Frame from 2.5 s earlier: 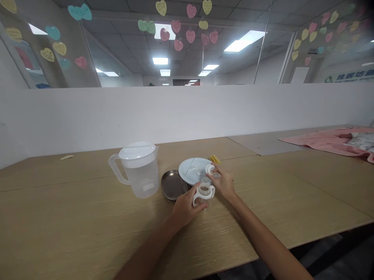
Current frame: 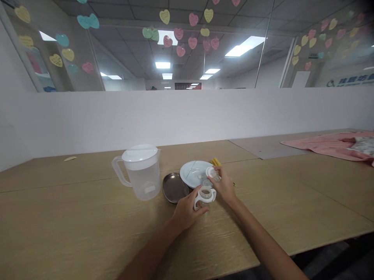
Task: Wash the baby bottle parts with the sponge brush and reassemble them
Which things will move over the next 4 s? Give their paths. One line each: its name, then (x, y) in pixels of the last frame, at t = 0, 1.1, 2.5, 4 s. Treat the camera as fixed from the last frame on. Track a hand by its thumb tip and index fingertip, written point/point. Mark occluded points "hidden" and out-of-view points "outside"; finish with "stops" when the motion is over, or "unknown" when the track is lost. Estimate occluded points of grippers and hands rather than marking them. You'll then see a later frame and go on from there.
white screw collar ring: (212, 173) (210, 176) (201, 184) (197, 181)
left hand: (208, 210)/(202, 186) (209, 210)/(202, 186) (208, 210)/(202, 186) (152, 173)/(119, 181)
right hand: (209, 176)/(214, 170) (210, 177)/(205, 167) (208, 176)/(201, 178) (211, 181)/(214, 193)

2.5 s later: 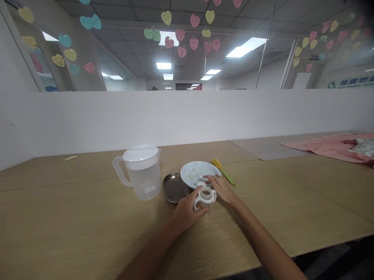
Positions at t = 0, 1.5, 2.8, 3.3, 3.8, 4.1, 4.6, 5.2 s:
clear plastic pitcher with white lid: (143, 172) (140, 169) (164, 166) (175, 174) (159, 162) (141, 164) (142, 166) (142, 167)
left hand: (208, 211)/(203, 187) (152, 173)/(120, 181) (167, 180)/(152, 167) (170, 185)/(156, 172) (165, 178)/(139, 170) (156, 175)/(127, 174) (155, 176)/(129, 174) (161, 171)/(149, 160)
right hand: (209, 177)/(202, 179) (211, 182)/(214, 193) (210, 183)/(213, 195) (210, 183)/(213, 194) (209, 183)/(213, 195) (209, 183)/(213, 195) (209, 182)/(212, 193) (228, 181)/(229, 179)

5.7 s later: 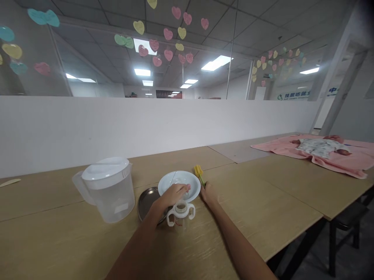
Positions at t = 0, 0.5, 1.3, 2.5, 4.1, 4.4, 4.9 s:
yellow sponge brush with green handle: (199, 173) (209, 169) (195, 177) (187, 184) (198, 172) (195, 173) (193, 174)
thin straw with white weight: hidden hidden (175, 184) (162, 184) (135, 220) stops
left hand: (189, 185)/(191, 195) (187, 195)/(183, 199) (179, 178)/(173, 164) (163, 164)/(160, 155) unknown
right hand: (203, 186)/(204, 188) (207, 192)/(204, 194) (204, 195)/(200, 197) (207, 194)/(203, 195) (211, 192)/(208, 186) (210, 192)/(206, 189) (210, 193)/(205, 191)

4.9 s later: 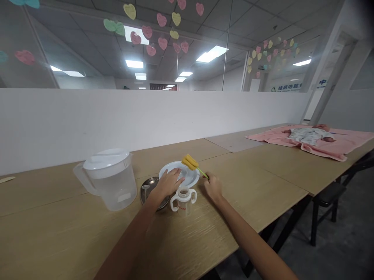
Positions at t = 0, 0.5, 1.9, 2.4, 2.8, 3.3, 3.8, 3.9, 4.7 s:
baby bottle with white handles: (183, 199) (183, 199) (174, 241) (182, 233) (191, 235) (190, 199) stops
yellow sponge brush with green handle: (192, 163) (191, 165) outside outside (185, 218) (174, 174) (177, 169) (181, 161) (198, 152)
clear dome bottle cap: (182, 174) (179, 166) (158, 163) (154, 187) stops
left hand: (184, 178)/(184, 171) (183, 172)/(182, 159) (164, 165)/(163, 157) (157, 190)/(159, 181) unknown
right hand: (207, 180)/(203, 179) (205, 181)/(200, 182) (176, 269)/(162, 248) (187, 257)/(175, 236) (194, 225)/(187, 211) (187, 189)/(191, 196) (189, 179)/(192, 186) (195, 168)/(194, 178) (208, 164)/(203, 170)

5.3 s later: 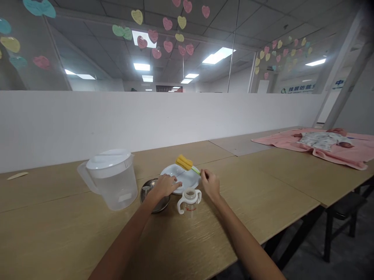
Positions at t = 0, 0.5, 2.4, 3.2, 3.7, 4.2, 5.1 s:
yellow sponge brush with green handle: (186, 163) (189, 165) (190, 165) (194, 164) (222, 156) (236, 154) (230, 153)
white screw collar ring: (177, 187) (177, 187) hidden (186, 169) (167, 170) (159, 191) (160, 202)
clear silicone nipple: (175, 183) (175, 164) hidden (159, 203) (159, 203) (159, 203) hidden
left hand: (181, 183)/(177, 183) (178, 167)/(175, 156) (183, 187)/(177, 190) (184, 172)/(186, 173) (172, 171)/(169, 171) (161, 193)/(159, 192) (166, 203)/(161, 200)
right hand: (203, 170)/(200, 179) (203, 172)/(201, 179) (206, 173)/(204, 180) (208, 172)/(207, 181) (227, 168)/(222, 175) (233, 171)/(228, 174) (229, 169)/(224, 174)

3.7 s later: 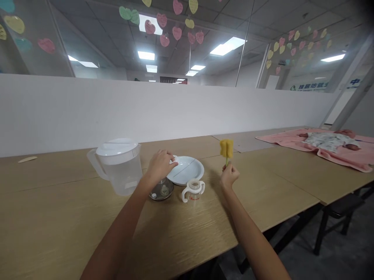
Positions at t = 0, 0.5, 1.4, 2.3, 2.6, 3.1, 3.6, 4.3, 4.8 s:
baby bottle with white handles: (194, 191) (194, 191) (194, 191) (195, 182) (183, 156) (178, 159) (174, 159) (176, 160) (184, 164)
yellow sponge brush with green handle: (227, 150) (241, 150) (235, 148) (226, 146) (223, 145) (197, 151) (193, 159) (186, 163) (201, 151)
white screw collar ring: (173, 160) (164, 180) (165, 190) stops
left hand: (177, 161)/(175, 162) (165, 182)/(164, 181) (170, 191)/(165, 188) (200, 188)/(197, 170) (188, 157)/(181, 146) (181, 167)/(183, 151) (179, 164)/(181, 151) (182, 166)/(190, 161) (190, 167)/(186, 148)

